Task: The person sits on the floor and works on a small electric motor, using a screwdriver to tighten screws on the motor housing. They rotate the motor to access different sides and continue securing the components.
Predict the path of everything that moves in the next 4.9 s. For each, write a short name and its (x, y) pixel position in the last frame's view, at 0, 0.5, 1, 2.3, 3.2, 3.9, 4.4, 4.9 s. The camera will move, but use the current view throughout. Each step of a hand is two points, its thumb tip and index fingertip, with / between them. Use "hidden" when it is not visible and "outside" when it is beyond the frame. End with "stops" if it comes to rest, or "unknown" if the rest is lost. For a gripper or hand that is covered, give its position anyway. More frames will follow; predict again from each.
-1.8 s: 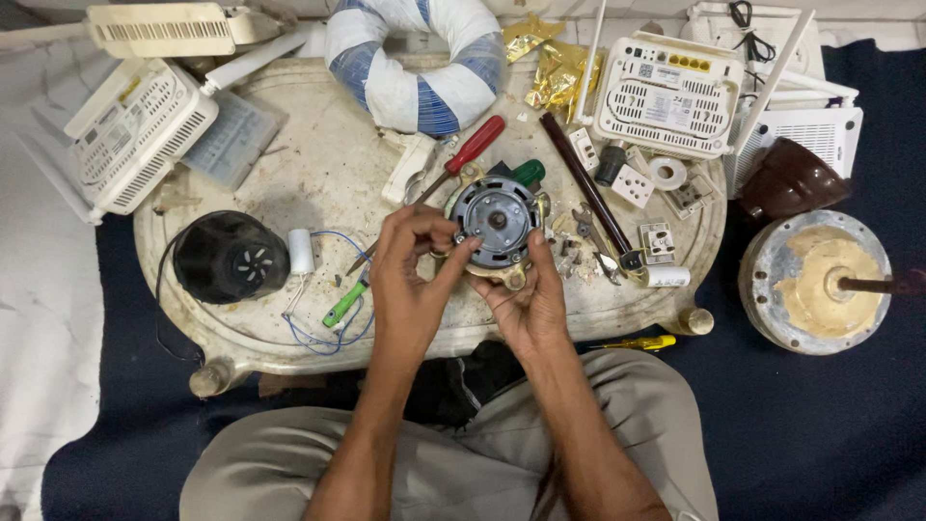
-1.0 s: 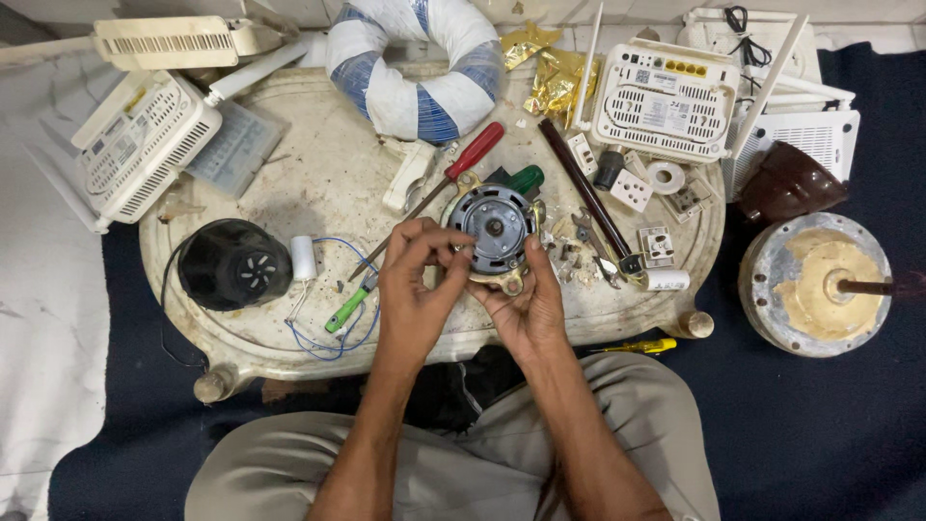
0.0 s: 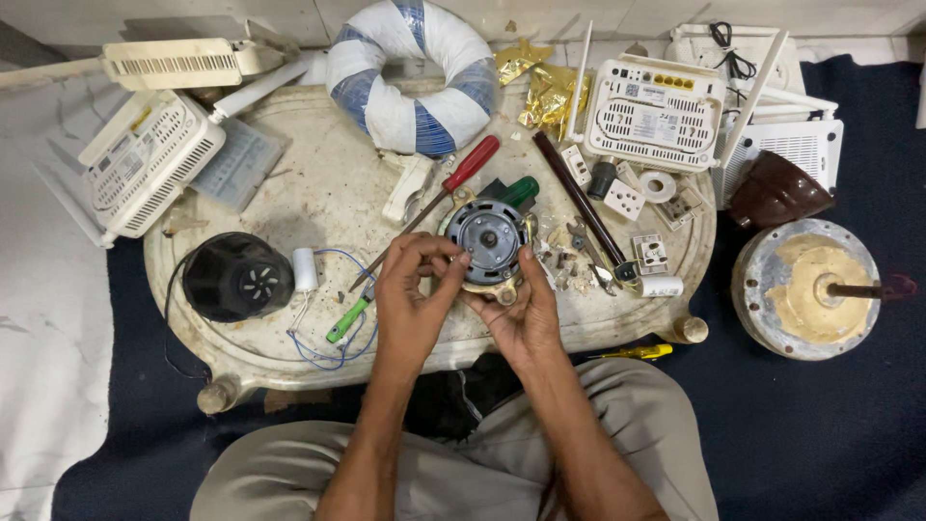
small round electric motor: (486, 240) (494, 237) (495, 237) (509, 277) (508, 286) (507, 277) (504, 283) (494, 288)
left hand: (464, 260)/(457, 246) (460, 261)/(455, 231) (474, 260)/(451, 222) (484, 310)/(482, 289) (492, 322)/(466, 318) (482, 311)/(474, 282) (477, 315)/(478, 298) (476, 312)/(468, 299)
right hand: (529, 249)/(499, 238) (534, 248)/(503, 234) (535, 247)/(507, 235) (548, 283)/(516, 266) (544, 289)/(512, 271) (533, 278)/(512, 264) (526, 277)/(518, 260) (518, 284)/(513, 263)

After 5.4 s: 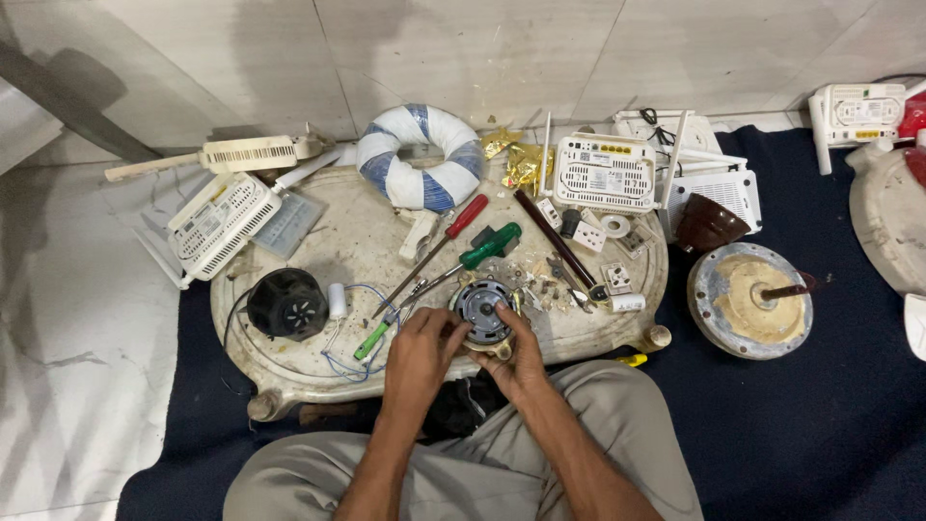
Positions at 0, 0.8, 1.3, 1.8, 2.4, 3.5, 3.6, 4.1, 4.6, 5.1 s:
small round electric motor: (483, 311) (478, 311) (479, 311) (478, 310) (478, 307) (475, 313) (479, 311) (484, 311) (523, 300) (484, 309)
left hand: (465, 330)/(455, 318) (458, 328)/(456, 315) (458, 324)/(453, 310) (459, 323)/(453, 308) (462, 323)/(455, 308) (448, 316)/(440, 296) (414, 301)/(409, 283) (416, 330)/(405, 314) (453, 331)/(448, 323) (415, 300)/(403, 286)
right hand: (503, 308)/(493, 306) (495, 302)/(489, 301) (496, 302)/(479, 303) (495, 303)/(478, 308) (494, 302)/(478, 305) (492, 303)/(482, 308) (498, 302)/(487, 309) (508, 298)/(486, 309) (553, 296)/(533, 297) (505, 300)/(493, 305)

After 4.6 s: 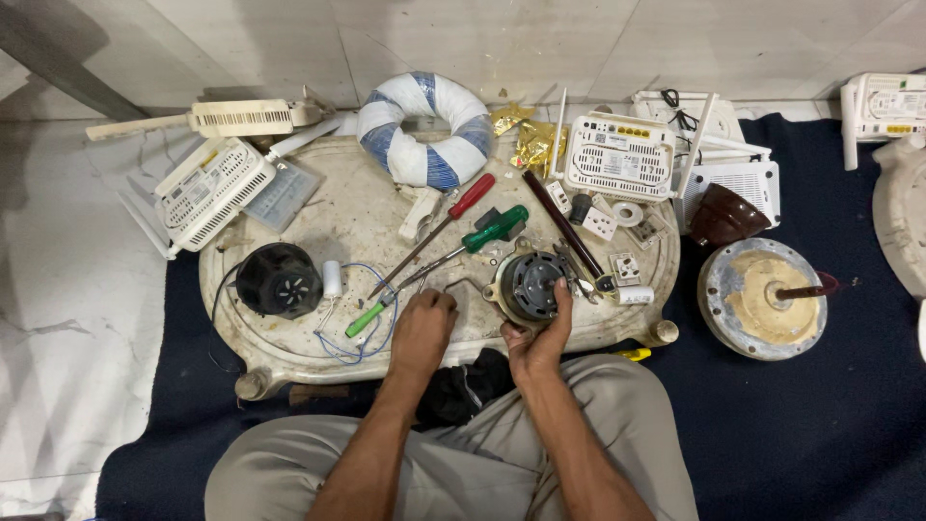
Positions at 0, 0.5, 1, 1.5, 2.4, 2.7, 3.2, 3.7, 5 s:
small round electric motor: (531, 285) (489, 293) (474, 299) stops
small flat metal strip: hidden (408, 276) (451, 267) (457, 272) (468, 281) (471, 281) (460, 280) (435, 270) (425, 285)
left hand: (457, 314)/(452, 305) (418, 281)/(405, 265) (456, 294)/(451, 276) (458, 297)/(451, 280) (460, 299)/(452, 275) (463, 301)/(455, 280) (454, 294)/(450, 274) (423, 276)/(417, 261) (418, 284)/(409, 278)
right hand: (563, 283)/(541, 282) (512, 285)/(499, 288) (494, 296)/(487, 290) (493, 294)/(488, 286) (496, 292)/(489, 290) (495, 293)/(490, 292) (493, 295)/(491, 291) (495, 294)/(492, 293) (498, 294)/(483, 299)

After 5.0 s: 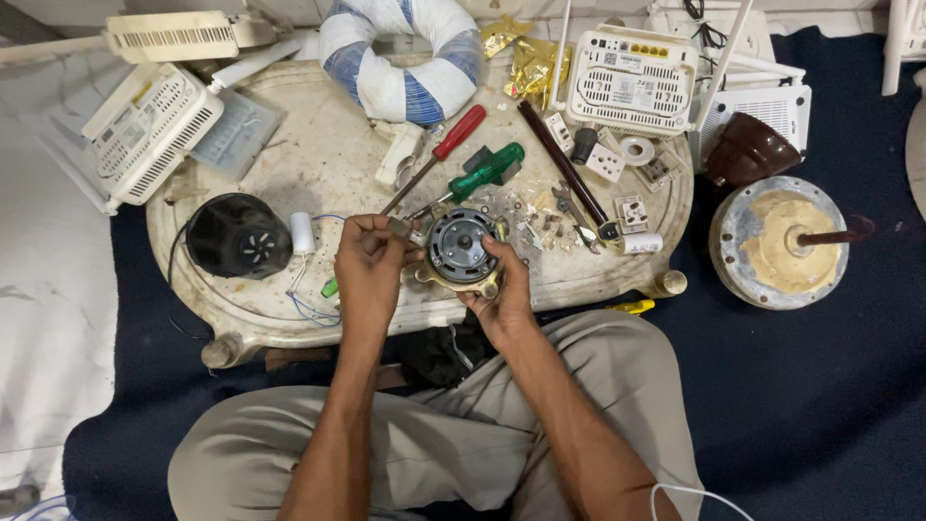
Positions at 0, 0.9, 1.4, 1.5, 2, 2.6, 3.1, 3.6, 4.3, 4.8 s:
left hand: (399, 231)/(388, 224) (414, 228)/(405, 219) (436, 261)/(435, 245) (435, 256)/(431, 242) (437, 250)/(429, 238) (436, 253)/(426, 244) (438, 253)/(416, 241) (431, 250)/(425, 243) (429, 250)/(413, 251) (433, 248)/(406, 248)

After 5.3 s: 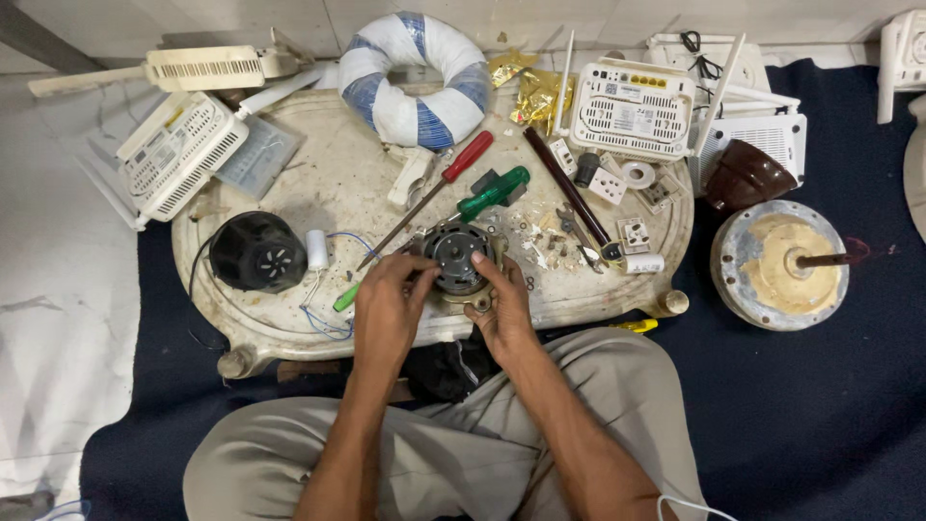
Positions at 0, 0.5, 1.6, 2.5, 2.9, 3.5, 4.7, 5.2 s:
small flat metal strip: hidden hidden hidden hidden hidden hidden (423, 237) (464, 239)
left hand: (441, 267)/(426, 262) (441, 267)/(412, 270) (439, 274)/(423, 262) (438, 263)/(423, 260) (438, 263)/(419, 264) (438, 260)/(417, 268) (414, 252)/(412, 229) (453, 248)/(463, 226)

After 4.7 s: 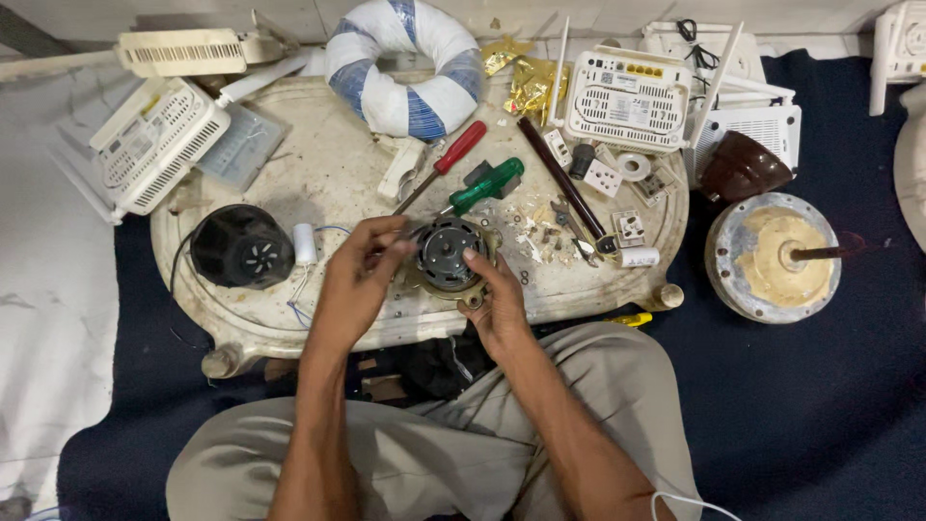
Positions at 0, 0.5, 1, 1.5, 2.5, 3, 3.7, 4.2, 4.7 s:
small flat metal strip: (412, 232) (455, 233) (459, 235) (454, 235) (449, 241) (463, 248) stops
left hand: (404, 247)/(401, 223) (443, 242)/(454, 220) (445, 244)/(453, 221) (440, 245)/(441, 217) (434, 272)/(445, 231) (434, 270)/(428, 240) (394, 270)/(386, 266) (430, 267)/(430, 247) (431, 264)/(429, 248)
right hand: (469, 254)/(470, 245) (468, 255)/(468, 243) (484, 244)/(472, 245) (484, 247)/(472, 251) (485, 239)/(467, 245) (492, 243)/(473, 243) stops

